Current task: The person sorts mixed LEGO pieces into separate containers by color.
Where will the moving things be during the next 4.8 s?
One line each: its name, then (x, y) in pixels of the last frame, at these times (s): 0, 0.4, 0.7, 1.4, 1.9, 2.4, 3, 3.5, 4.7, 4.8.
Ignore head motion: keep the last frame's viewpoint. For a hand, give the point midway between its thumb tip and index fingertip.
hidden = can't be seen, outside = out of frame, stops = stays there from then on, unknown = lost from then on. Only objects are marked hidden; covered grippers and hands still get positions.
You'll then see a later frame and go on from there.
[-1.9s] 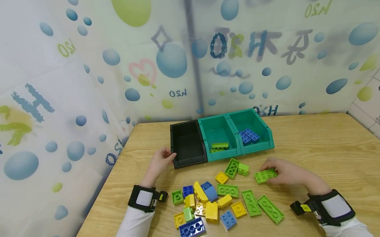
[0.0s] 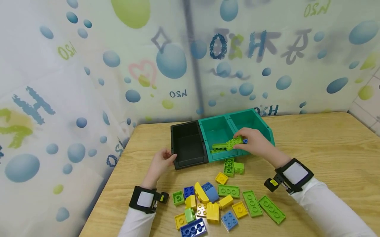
green flat LEGO plate: (234, 143) (225, 147) (219, 148) stops
right hand: (231, 144) (222, 149) (220, 151) (222, 150) (223, 147) (232, 148) (243, 150) (251, 151) (256, 191) (257, 195)

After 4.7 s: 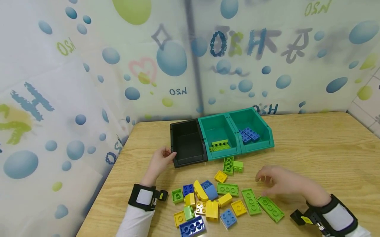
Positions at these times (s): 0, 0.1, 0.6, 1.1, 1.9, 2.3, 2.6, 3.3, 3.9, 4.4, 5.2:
green flat LEGO plate: (271, 209) (271, 209) (270, 207) (270, 205) (268, 190) (268, 187) (269, 184) (267, 179) (256, 171) (249, 161) (227, 141)
right hand: (255, 189) (256, 194) (257, 203) (258, 202) (254, 188) (253, 184) (254, 179) (254, 173) (249, 166) (242, 155) (222, 142)

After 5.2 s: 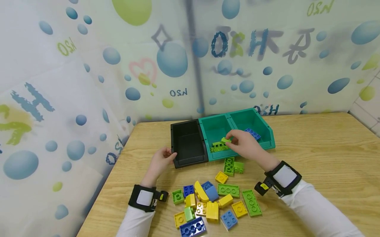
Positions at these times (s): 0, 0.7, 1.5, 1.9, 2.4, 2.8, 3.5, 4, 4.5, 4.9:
right hand: (223, 143) (218, 149) (216, 153) (220, 148) (232, 154) (235, 160) (232, 165) (231, 169) (232, 164) (232, 159)

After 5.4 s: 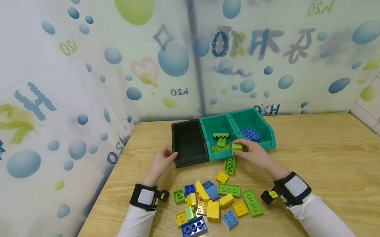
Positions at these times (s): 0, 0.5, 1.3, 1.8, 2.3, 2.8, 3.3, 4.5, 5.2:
small green LEGO brick: (237, 147) (223, 142) (216, 142) (216, 143) (217, 145) stops
right hand: (229, 148) (216, 142) (211, 142) (210, 143) (213, 145) (222, 148) (231, 153) (239, 171) (239, 195)

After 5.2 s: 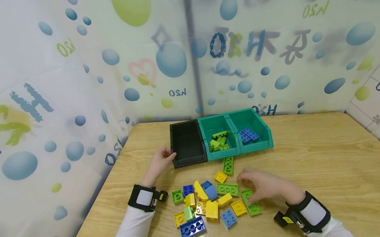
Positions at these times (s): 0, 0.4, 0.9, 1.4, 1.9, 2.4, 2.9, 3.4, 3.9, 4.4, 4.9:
green flat LEGO plate: (251, 202) (250, 201) (252, 199) (251, 194) (249, 187) (243, 176) (233, 151) (224, 141) (222, 142) stops
right hand: (237, 194) (237, 195) (241, 196) (241, 191) (240, 185) (239, 172) (234, 148) (223, 141) (220, 147) (218, 150) (215, 151)

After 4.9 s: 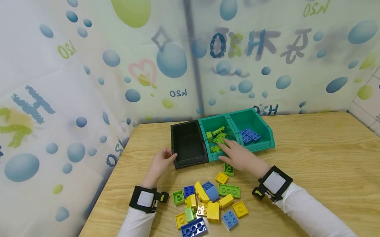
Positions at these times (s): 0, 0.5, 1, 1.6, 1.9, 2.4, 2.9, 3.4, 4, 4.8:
green flat LEGO plate: (230, 191) (230, 191) (230, 191) (230, 191) (230, 192) (233, 193) (233, 192) (233, 192) (233, 188) (239, 161)
right hand: (216, 151) (226, 154) (227, 172) (229, 196) (231, 202) (233, 201) (232, 194) (231, 193) (231, 187) (239, 160)

